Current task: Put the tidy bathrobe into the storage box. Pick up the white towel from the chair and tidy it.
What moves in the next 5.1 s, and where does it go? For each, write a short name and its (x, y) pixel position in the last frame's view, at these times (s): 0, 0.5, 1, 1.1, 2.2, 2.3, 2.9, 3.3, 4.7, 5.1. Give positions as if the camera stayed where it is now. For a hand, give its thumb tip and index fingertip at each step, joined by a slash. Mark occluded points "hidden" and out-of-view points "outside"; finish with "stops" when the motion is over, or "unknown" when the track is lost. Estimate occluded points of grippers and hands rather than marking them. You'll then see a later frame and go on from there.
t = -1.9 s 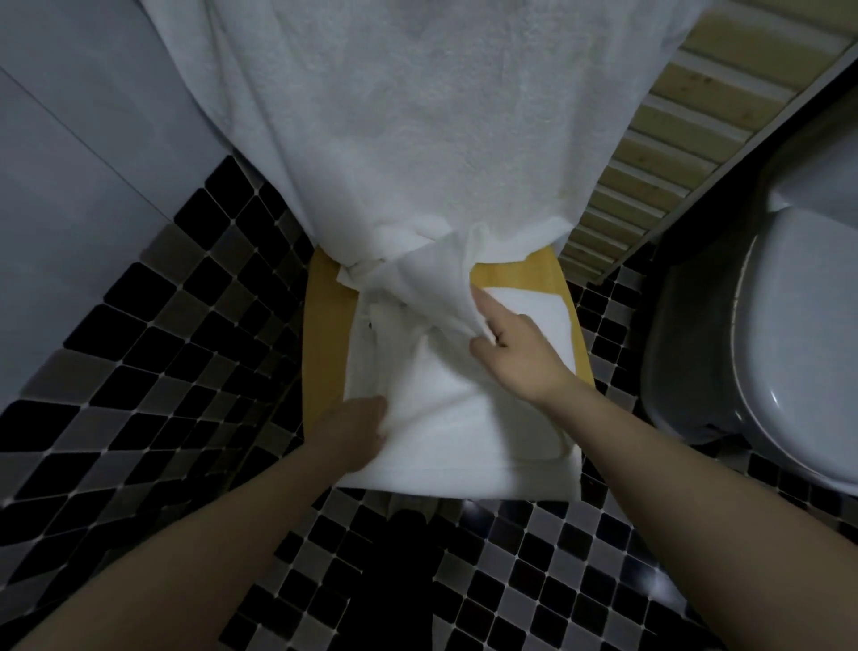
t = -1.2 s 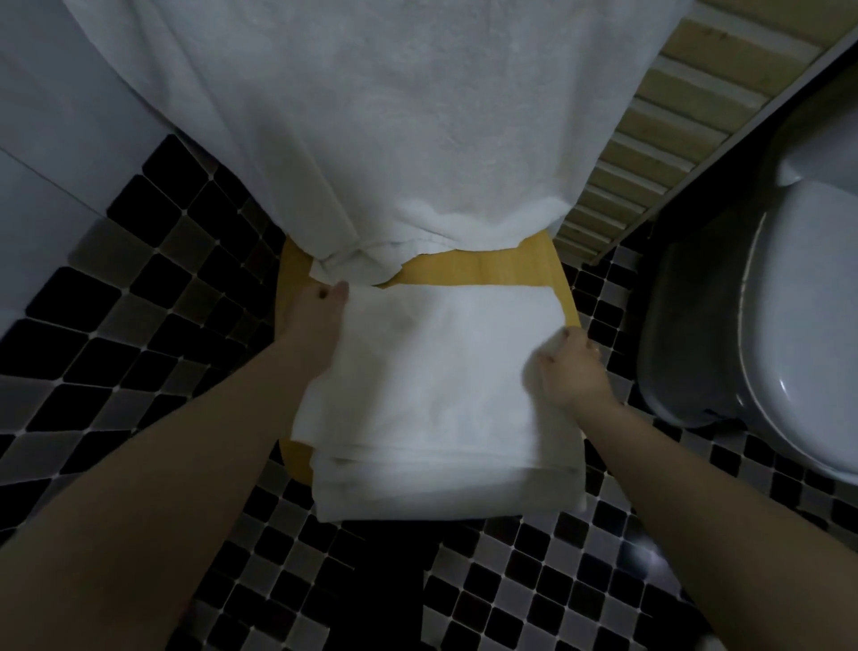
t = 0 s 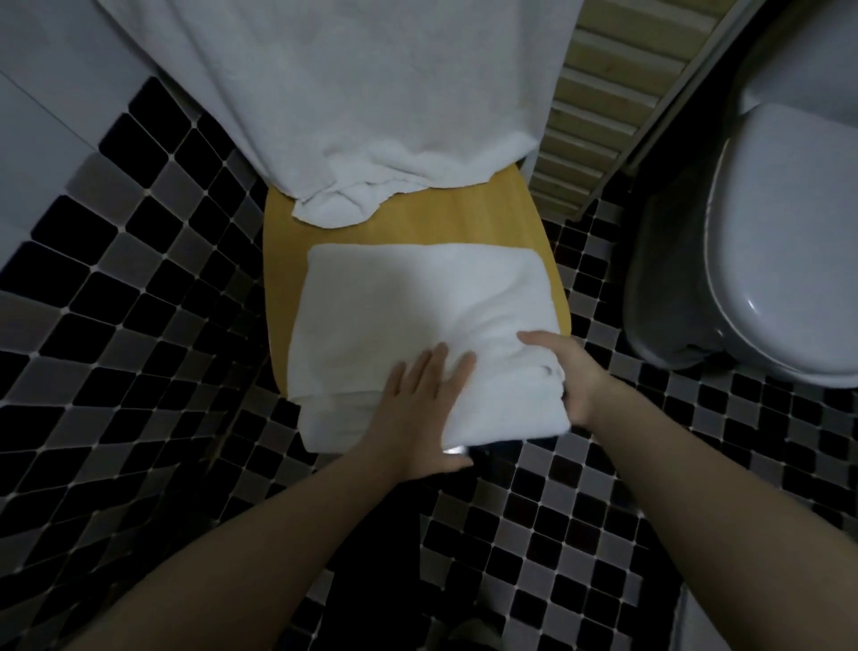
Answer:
folded white bathrobe: (426, 344) (615, 243) outside outside (763, 650) (759, 649) (740, 644) (757, 649) hidden hidden
left hand: (470, 459)/(469, 355) (688, 197)/(708, 162) outside outside (815, 637)/(809, 590) (803, 633)/(811, 591) (729, 615)/(779, 610) (760, 612)/(817, 647) outside outside
right hand: (514, 338)/(501, 353) (791, 202)/(752, 214) outside outside outside outside (726, 638)/outside (738, 650)/outside outside outside

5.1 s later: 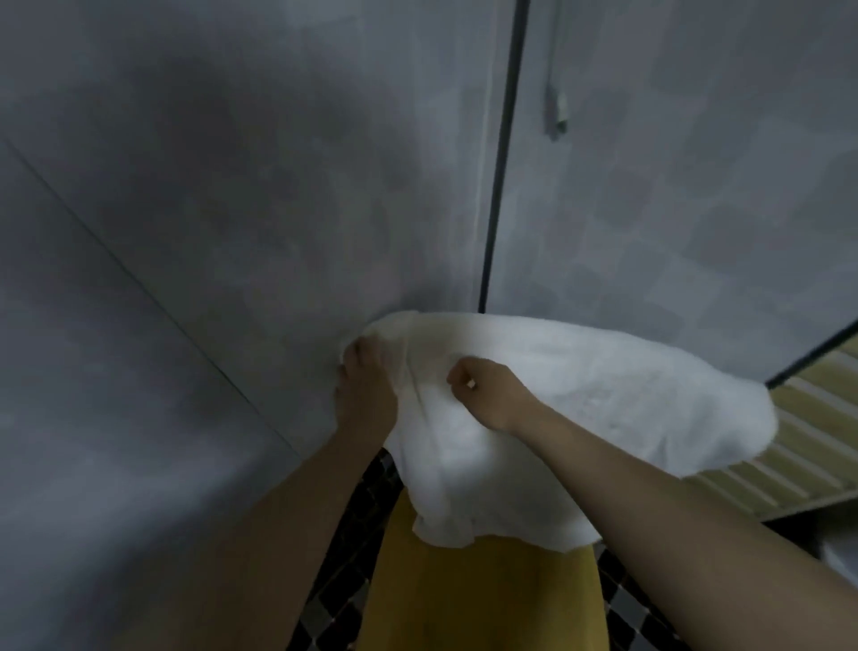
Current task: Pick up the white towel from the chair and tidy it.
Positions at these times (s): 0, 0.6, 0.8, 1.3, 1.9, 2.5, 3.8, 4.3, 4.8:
white towel with blue pattern: (530, 409) (497, 399) (500, 395) (561, 414) (611, 421) (721, 485) (434, 599) outside (538, 538)
left hand: (380, 368)/(359, 332) (391, 303)/(395, 301) (493, 169)/(512, 187) (491, 357)/(481, 350) (633, 396)/(597, 391) (834, 417)/(855, 353) (393, 386)/(398, 365) (524, 501)/(536, 495) (505, 397)/(489, 411)
right hand: (457, 378)/(455, 384) (406, 294)/(385, 313) (519, 200)/(481, 210) (562, 314)/(575, 288) (602, 303)/(590, 291) outside (580, 431)/(624, 435) (510, 503)/(502, 486) (682, 308)/(654, 313)

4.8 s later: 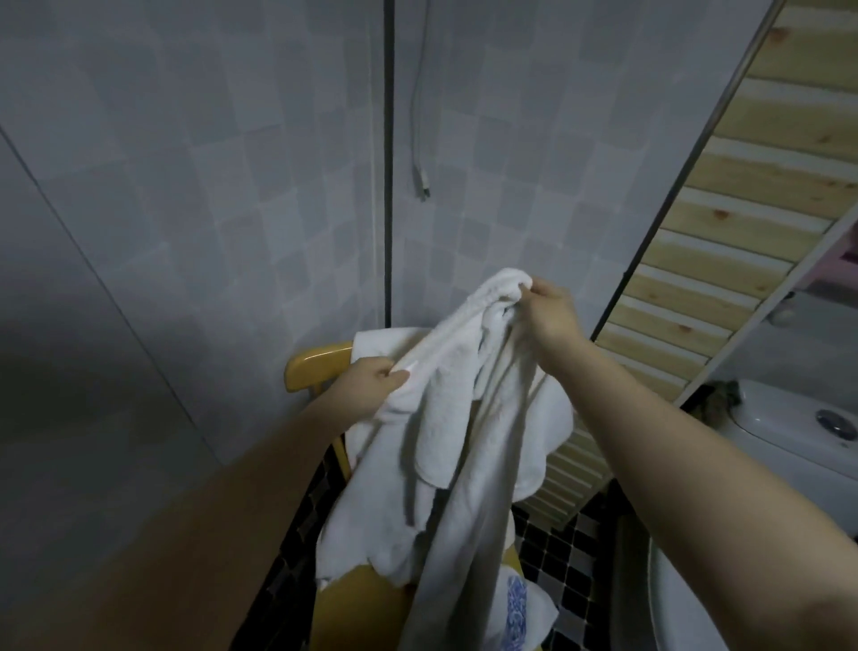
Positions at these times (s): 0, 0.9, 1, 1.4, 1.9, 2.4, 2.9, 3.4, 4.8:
white towel with blue pattern: (449, 463) (470, 453) (471, 454) (486, 451) (482, 439) (496, 446) (493, 443) (487, 463) (490, 492)
left hand: (414, 371)/(404, 385) (429, 292)/(427, 295) (477, 289)/(461, 271) (519, 300)/(507, 320) (515, 231)/(526, 232) (490, 274)/(488, 296) (473, 279)/(476, 294) (467, 338)/(455, 340) (491, 366)/(506, 387)
right hand: (507, 293)/(494, 298) (501, 317)/(486, 282) (496, 325)/(481, 281) (511, 303)/(517, 276) (506, 320)/(512, 319) (510, 312)/(502, 309) (502, 336)/(530, 359) (526, 336)/(508, 352) (502, 399)/(513, 386)

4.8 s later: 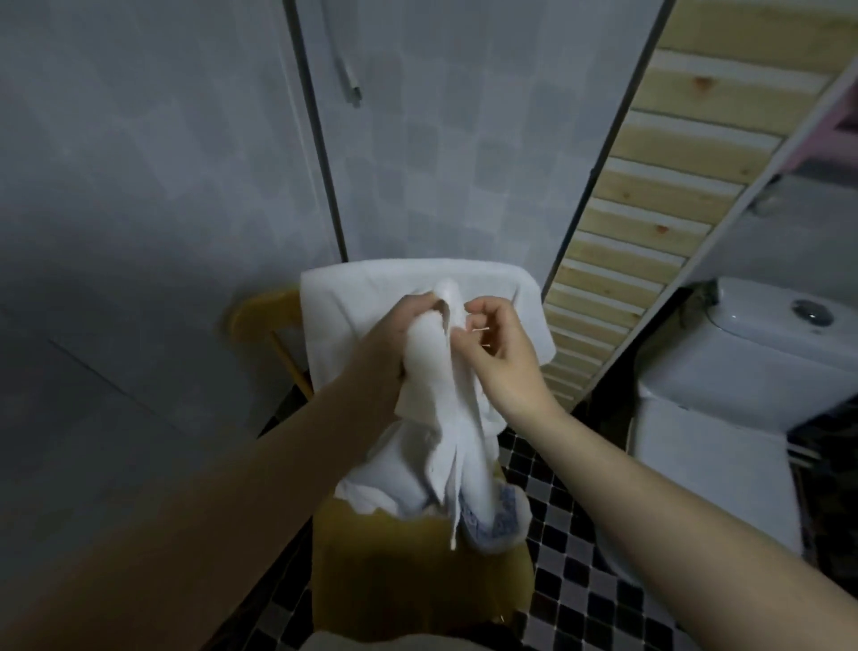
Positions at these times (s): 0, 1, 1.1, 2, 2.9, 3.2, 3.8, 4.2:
white towel with blue pattern: (442, 430) (373, 621) (375, 617) (419, 512) (470, 481) (478, 484) (483, 505) (464, 511)
left hand: (435, 294)/(450, 316) (442, 584)/(417, 597) (437, 553)/(417, 596) (443, 363)/(416, 381) (434, 351)/(448, 353) (455, 365)/(475, 365) (460, 385)/(476, 381) (429, 408)/(447, 402)
right hand: (451, 329)/(463, 314) (427, 464)/(426, 491) (419, 467)/(414, 491) (427, 400)/(416, 413) (488, 374)/(471, 363) (469, 378)/(461, 382) (451, 369)/(470, 376) (443, 397)/(447, 408)

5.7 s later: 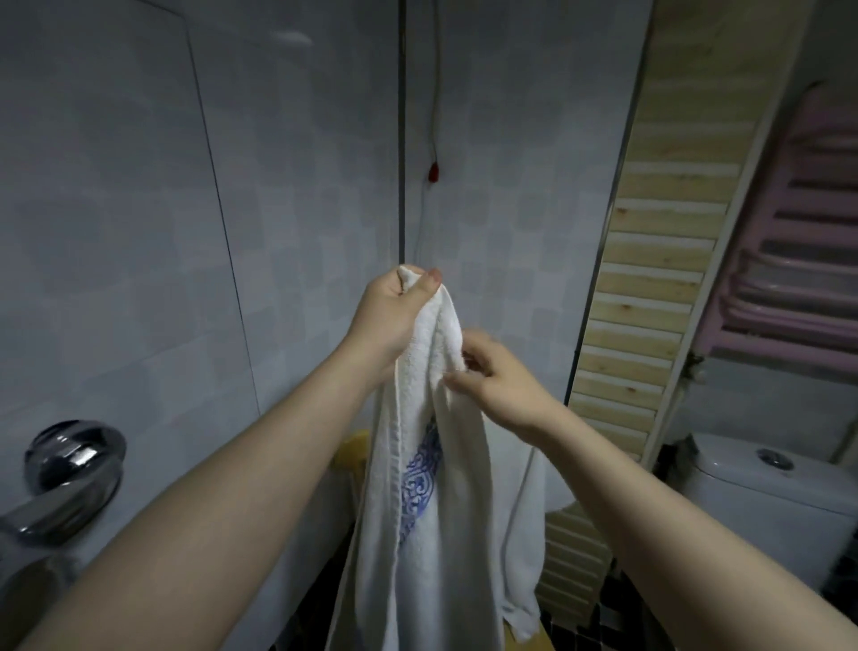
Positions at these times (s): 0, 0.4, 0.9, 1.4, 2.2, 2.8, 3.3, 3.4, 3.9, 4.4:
white towel with blue pattern: (426, 490) (413, 547) (443, 497) (485, 441) (501, 468) (501, 471) (497, 478) (498, 480) (504, 512) (503, 516)
left hand: (436, 270)/(439, 283) (423, 325)/(418, 344) (460, 298)/(455, 312) (457, 287)/(453, 299) (520, 389)/(485, 386) (484, 349)/(484, 347) (472, 359)/(477, 362) (475, 357)/(473, 360) (487, 422)/(458, 407) (495, 407)/(492, 417)
right hand: (441, 376)/(421, 356) (428, 450)/(425, 466) (468, 393)/(488, 410) (508, 398)/(507, 385) (507, 361)/(502, 360) (513, 400)/(520, 407) (532, 390)/(533, 396) (526, 392)/(534, 407) (510, 404)/(507, 410) (507, 434)/(521, 437)

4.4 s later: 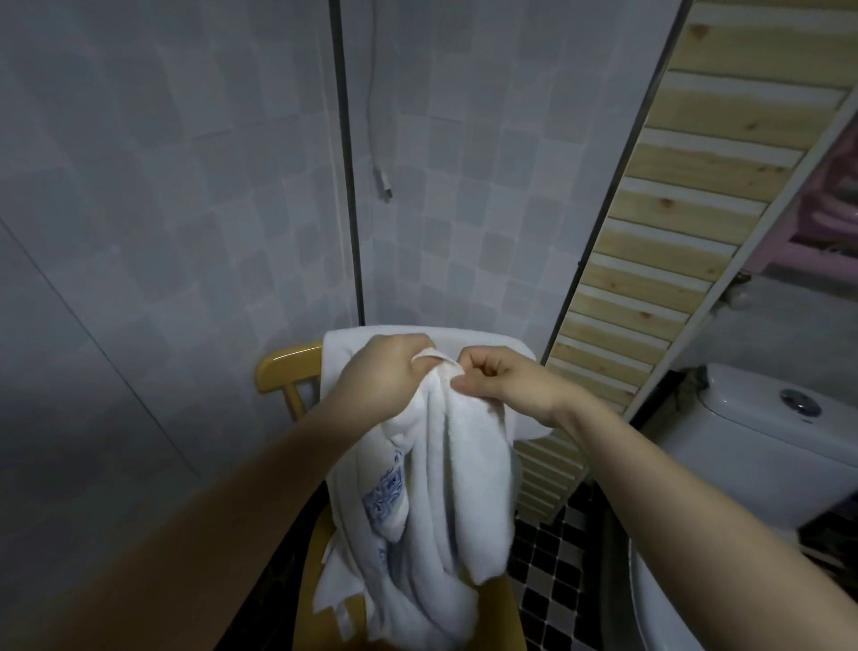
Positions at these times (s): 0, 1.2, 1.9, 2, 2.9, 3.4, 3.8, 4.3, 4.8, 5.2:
white towel with blue pattern: (422, 497) (423, 469) (431, 512) (434, 512) (431, 481) (452, 471) (464, 457) (444, 531) (393, 569) (365, 595)
left hand: (437, 346)/(435, 356) (321, 329)/(321, 334) (464, 406)/(447, 358) (465, 393)/(454, 374) (425, 340)/(428, 344) (449, 347)/(451, 352) (434, 325)/(439, 339) (392, 354)/(393, 348) (403, 455)/(403, 450) (368, 474)/(376, 484)
right hand: (449, 384)/(465, 393) (470, 365)/(504, 384) (440, 378)/(443, 371) (430, 380)/(441, 364) (484, 376)/(495, 365) (545, 340)/(517, 349) (532, 378)/(566, 382) (486, 395)/(469, 369) (406, 463)/(397, 451) (372, 495)/(365, 492)

